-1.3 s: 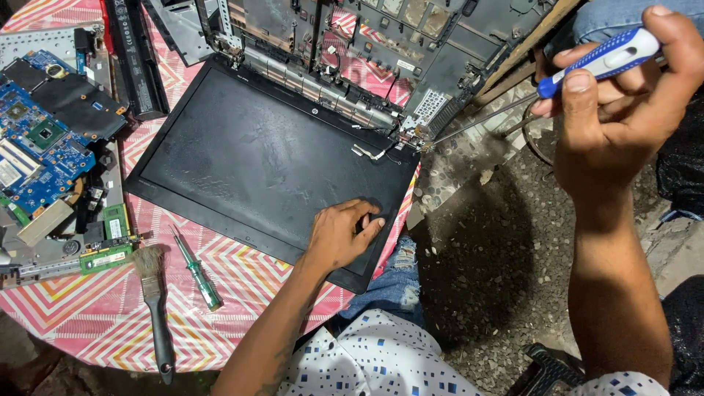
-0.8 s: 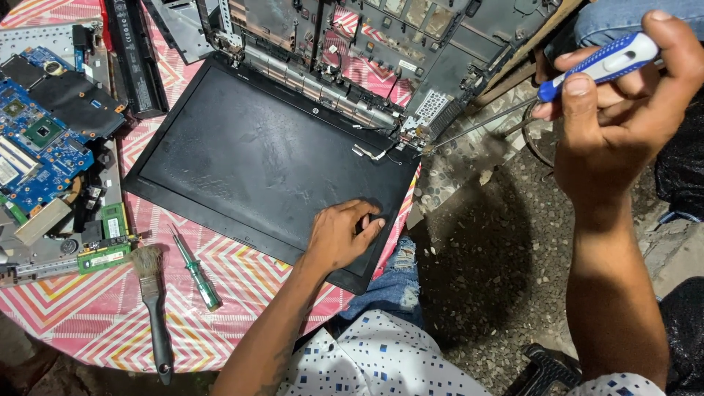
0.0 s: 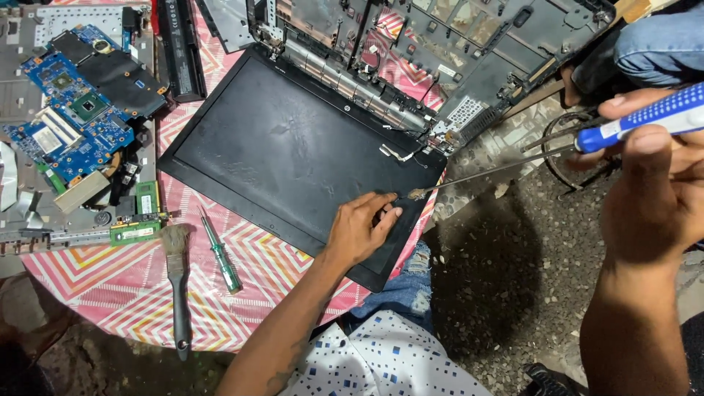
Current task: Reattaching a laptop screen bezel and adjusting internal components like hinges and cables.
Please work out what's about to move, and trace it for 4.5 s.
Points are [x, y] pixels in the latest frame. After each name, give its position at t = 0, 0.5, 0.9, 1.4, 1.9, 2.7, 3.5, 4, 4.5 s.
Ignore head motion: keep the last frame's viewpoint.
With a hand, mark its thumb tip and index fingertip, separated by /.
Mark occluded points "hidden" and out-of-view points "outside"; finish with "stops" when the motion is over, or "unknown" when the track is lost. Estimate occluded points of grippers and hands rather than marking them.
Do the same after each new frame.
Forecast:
long screwdriver with blue and white handle: [594, 139] [627, 128] [659, 118] [609, 111] [612, 105] [604, 98] [589, 75] [576, 74] [564, 70]
left hand: [399, 210]/[397, 195] [380, 202]/[385, 192] [392, 211]/[391, 177] [396, 213]/[398, 198] stops
right hand: [656, 134]/[622, 111] outside/[668, 98] outside/[688, 93] [646, 101]/outside [650, 88]/outside [639, 82]/outside [662, 46]/[687, 13] [630, 15]/[660, 9] [656, 35]/[660, 8]

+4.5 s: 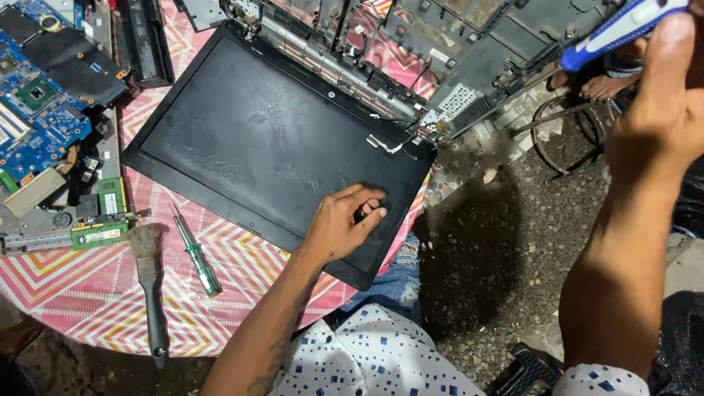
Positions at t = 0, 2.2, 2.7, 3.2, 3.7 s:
long screwdriver with blue and white handle: [572, 61] hidden [587, 68] [579, 61] hidden
left hand: [383, 208]/[385, 196] [384, 211]/[386, 199] [430, 382]/[433, 342] unknown

